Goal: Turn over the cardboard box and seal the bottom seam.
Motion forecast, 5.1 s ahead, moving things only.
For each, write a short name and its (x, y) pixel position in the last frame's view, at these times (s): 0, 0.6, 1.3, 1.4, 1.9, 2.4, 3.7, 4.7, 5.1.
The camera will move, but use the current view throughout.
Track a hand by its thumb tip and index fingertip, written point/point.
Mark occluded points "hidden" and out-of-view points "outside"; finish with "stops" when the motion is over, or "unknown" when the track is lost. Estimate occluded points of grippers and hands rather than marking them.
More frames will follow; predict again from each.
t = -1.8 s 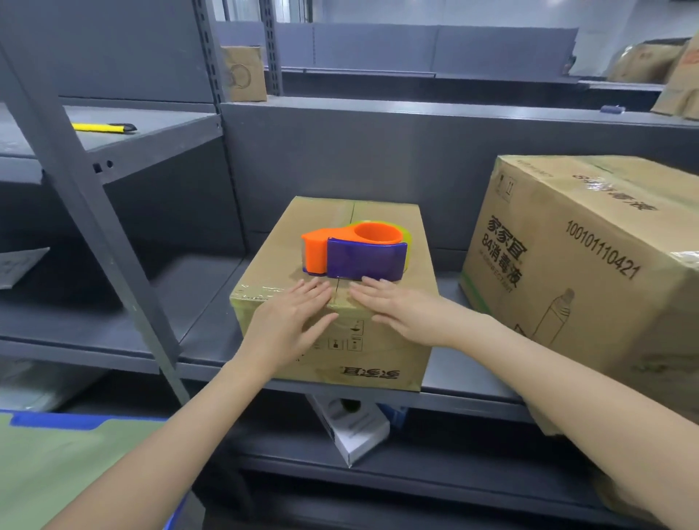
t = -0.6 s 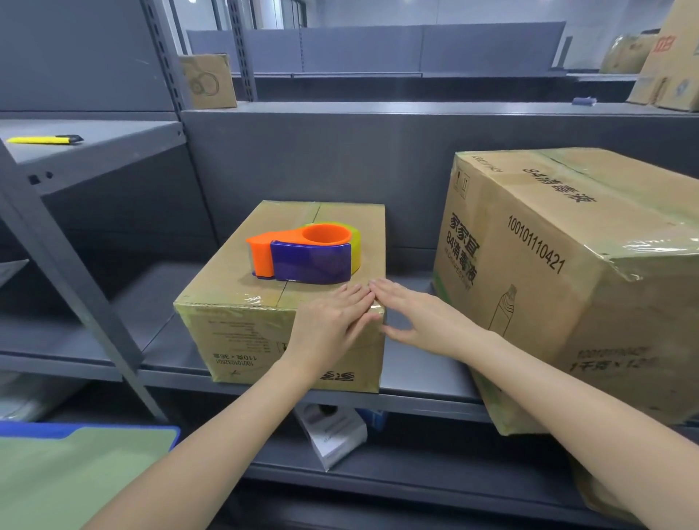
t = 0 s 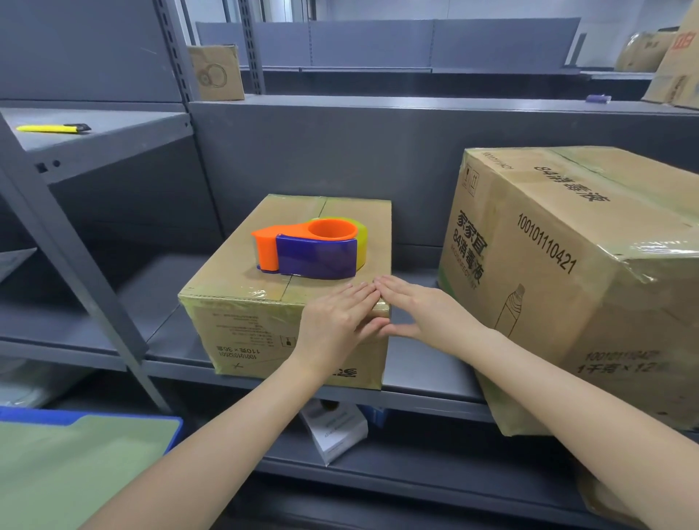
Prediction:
left hand: (384, 324)/(376, 294) (378, 337)/(371, 294) (373, 317)/(377, 292) (373, 316)/(377, 291) (369, 332)/(372, 296) (358, 342)/(367, 299) (291, 320)/(315, 293) (245, 304)/(263, 281) (248, 296)/(263, 279)
right hand: (377, 327)/(369, 274) (377, 318)/(367, 276) (374, 318)/(368, 279) (374, 315)/(367, 279) (372, 309)/(367, 276) (372, 317)/(366, 275) (337, 307)/(318, 283) (280, 298)/(264, 278) (275, 298)/(265, 279)

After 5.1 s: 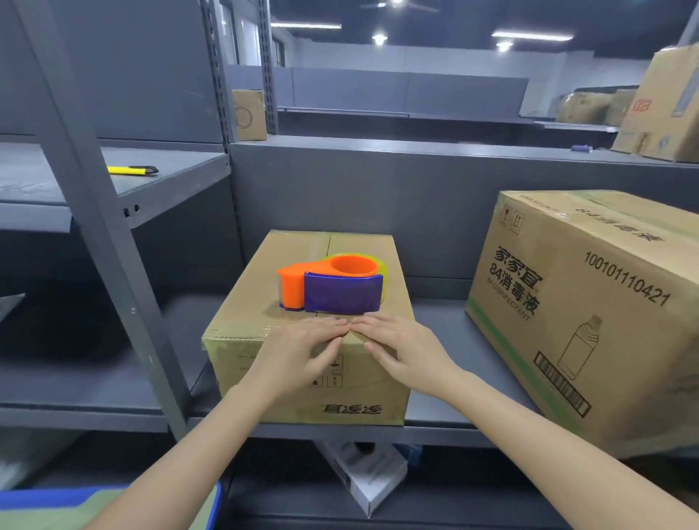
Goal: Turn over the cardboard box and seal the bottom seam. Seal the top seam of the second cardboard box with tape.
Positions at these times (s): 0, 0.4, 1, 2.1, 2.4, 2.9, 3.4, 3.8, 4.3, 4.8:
large disinfectant cardboard box: (596, 311) (596, 311) (596, 311) (592, 329) (574, 326) (562, 328) (529, 330) (521, 330) (508, 318) (507, 319)
left hand: (340, 339)/(351, 322) (342, 338)/(351, 321) (325, 307)/(332, 279) (662, 234)/(662, 220) outside/(693, 247) outside (683, 254)/(660, 244) (630, 244)/(615, 228) (632, 242)/(596, 233) (631, 242)/(592, 231)
right hand: (366, 340)/(348, 321) (363, 339)/(350, 321) (351, 292)/(341, 261) (675, 223)/(649, 207) outside/(695, 254) outside/(698, 253) (686, 250)/(682, 262) (675, 265)/(653, 264) (682, 243)/(648, 234) (671, 241)/(636, 233)

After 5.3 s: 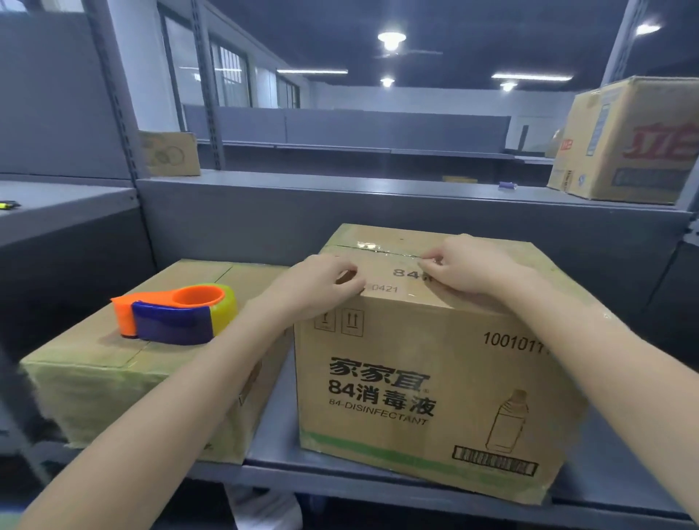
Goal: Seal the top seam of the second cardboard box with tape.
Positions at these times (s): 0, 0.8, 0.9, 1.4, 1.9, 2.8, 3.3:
orange and blue tape dispenser: (175, 314) (167, 316) (169, 316) (169, 316) (167, 291) (302, 192) (422, 222)
large disinfectant cardboard box: (442, 361) (435, 340) stops
left hand: (366, 275)/(355, 279) (120, 301)/(134, 271) (117, 312)/(135, 287) (105, 317)/(128, 316) (117, 277)/(121, 290) (232, 163)/(240, 167) (360, 213)/(360, 217)
right hand: (423, 257)/(426, 279) (151, 313)/(174, 301) (151, 316)/(171, 295) (153, 314)/(170, 293) (135, 307)/(161, 257) (285, 188)/(283, 147) (401, 202)/(386, 175)

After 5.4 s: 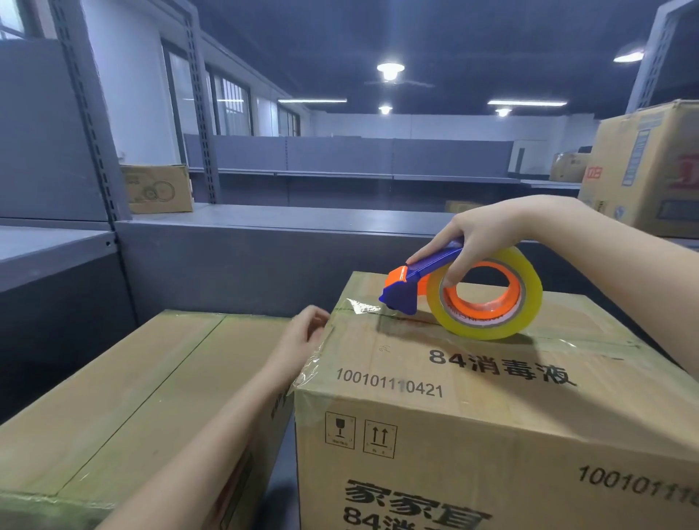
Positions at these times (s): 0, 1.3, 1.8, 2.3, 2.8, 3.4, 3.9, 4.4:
orange and blue tape dispenser: (467, 288) (461, 292) (466, 293) (599, 300) (588, 299) (582, 300) (635, 304) outside
left hand: (319, 330)/(330, 322) (413, 336)/(394, 288) (411, 337)/(386, 292) (417, 338)/(377, 296) (464, 347)/(421, 299) (505, 362)/(462, 308) (516, 367)/(469, 311) (613, 374)/(532, 314)
right hand: (435, 284)/(403, 266) (438, 295)/(396, 266) (446, 287)/(402, 260) (565, 299)/(508, 272) (552, 303)/(499, 277) (544, 303)/(495, 281) (605, 297)/(545, 270) (693, 329)/(628, 296)

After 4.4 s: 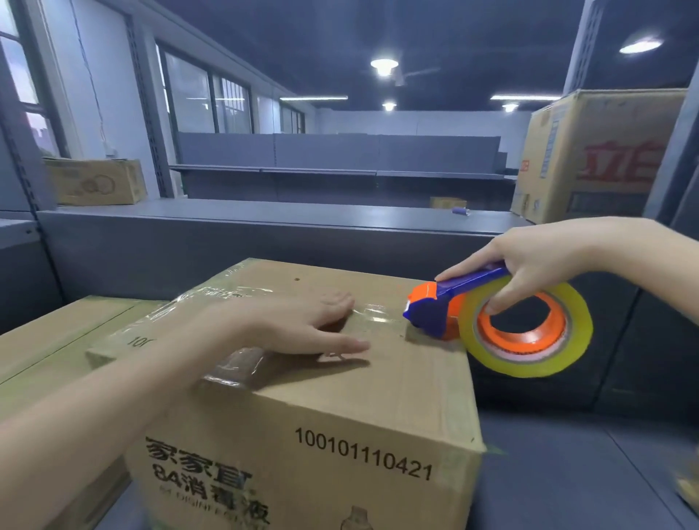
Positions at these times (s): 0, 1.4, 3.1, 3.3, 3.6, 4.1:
orange and blue tape dispenser: (506, 318) (577, 379) hidden (522, 395) (524, 384) (551, 310)
left hand: (366, 348)/(359, 297) (449, 383)/(445, 320) (454, 386)/(464, 320) (453, 383)/(459, 318) (462, 378)/(468, 349) (493, 353)/(455, 345)
right hand: (473, 310)/(425, 278) (537, 369)/(489, 317) unknown

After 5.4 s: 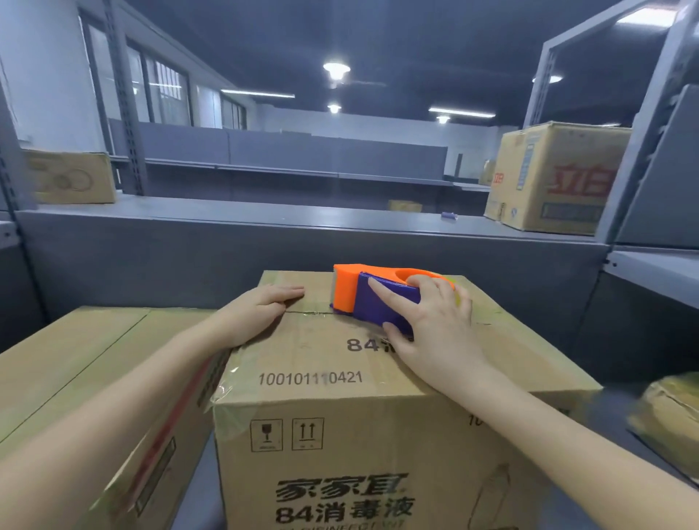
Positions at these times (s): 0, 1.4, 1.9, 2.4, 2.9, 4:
orange and blue tape dispenser: (391, 295) (417, 298) (417, 298) (405, 287) (408, 285) (464, 309)
large disinfectant cardboard box: (388, 410) (404, 434) (415, 422) (422, 407) stops
left hand: (281, 303)/(307, 286) (324, 338)/(311, 351) (350, 328)/(337, 328) (368, 307)/(373, 310) (354, 286)/(366, 291) (325, 304)/(336, 299)
right hand: (383, 313)/(370, 267) (466, 429)/(398, 360) (454, 386)/(409, 346) (421, 270)/(401, 255) (409, 263)/(409, 267) (414, 301)/(358, 248)

